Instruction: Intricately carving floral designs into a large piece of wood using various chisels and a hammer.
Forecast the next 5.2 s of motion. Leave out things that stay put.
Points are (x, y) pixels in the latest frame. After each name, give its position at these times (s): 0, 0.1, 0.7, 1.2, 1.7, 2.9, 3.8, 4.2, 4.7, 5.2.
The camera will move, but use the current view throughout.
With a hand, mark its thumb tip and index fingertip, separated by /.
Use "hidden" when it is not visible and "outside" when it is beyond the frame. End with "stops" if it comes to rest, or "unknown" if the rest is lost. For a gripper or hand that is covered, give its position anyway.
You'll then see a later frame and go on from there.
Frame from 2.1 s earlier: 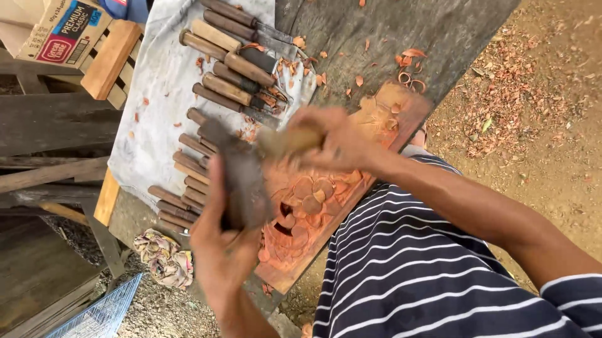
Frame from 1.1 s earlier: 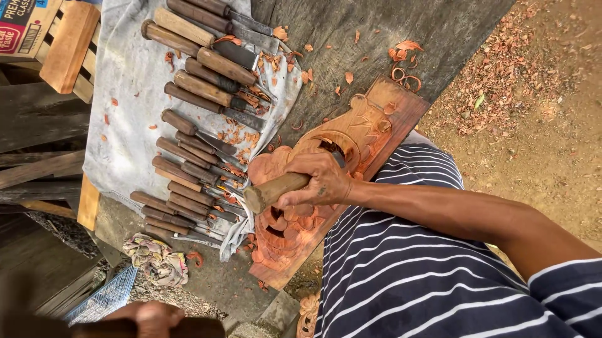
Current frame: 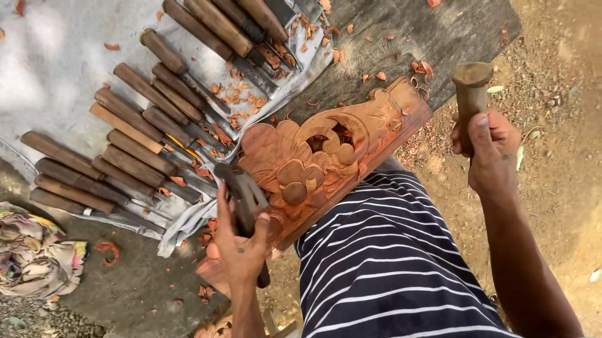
claw hammer with dark handle: (246, 208) (236, 210) (343, 282) (394, 298) (460, 292) (460, 199) (437, 256) (414, 258) outside (354, 254)
wide gouge with light wooden handle: (472, 113) (471, 107) (404, 212) (422, 238) (411, 196) (403, 184) (326, 166) (327, 163) (330, 159) (468, 167)
left hand: (265, 214)/(222, 183) (257, 219)/(220, 193) (361, 263)/(324, 264) (396, 276)/(390, 278) (453, 258)/(457, 267) (452, 185)/(452, 200) (444, 236)/(435, 246) (435, 235)/(412, 249) (376, 255)/(351, 244) (391, 237)/(366, 239)
right hand: (482, 117)/(456, 124) (481, 110)/(456, 116) (413, 230)/(380, 218) (452, 254)/(426, 240) (407, 212)/(408, 192) (398, 196)/(399, 184) (311, 185)/(346, 171) (316, 182)/(348, 170) (318, 172)/(339, 174) (399, 191)/(407, 187)

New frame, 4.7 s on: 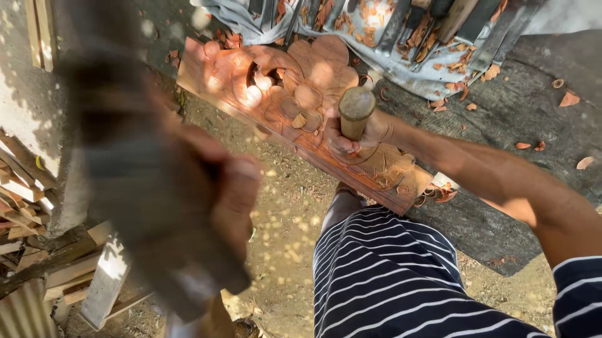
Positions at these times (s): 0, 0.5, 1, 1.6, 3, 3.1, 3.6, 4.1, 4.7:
claw hammer with dark handle: (150, 188) (257, 147) (258, 280) (325, 284) (286, 168) (288, 131) (285, 78) (280, 82) (275, 77)
wide gouge with light wooden handle: (355, 118) (369, 259) (342, 210) (343, 210) (435, 103) (420, 118) (510, 63) outside outside
left hand: (263, 163)/(268, 136) (284, 183)/(276, 159) (282, 275)/(272, 279) (329, 264)/(322, 280) (286, 181)/(282, 181) (286, 152)/(278, 152) (282, 95)/(277, 79) (276, 97)/(272, 88) (275, 87)/(270, 67)
right hand: (338, 107)/(339, 132) (333, 195)/(336, 205) (326, 214)/(342, 212) (326, 212)/(339, 209) (398, 129)/(444, 95) (389, 138)/(429, 106) (464, 82)/(492, 66) outside outside

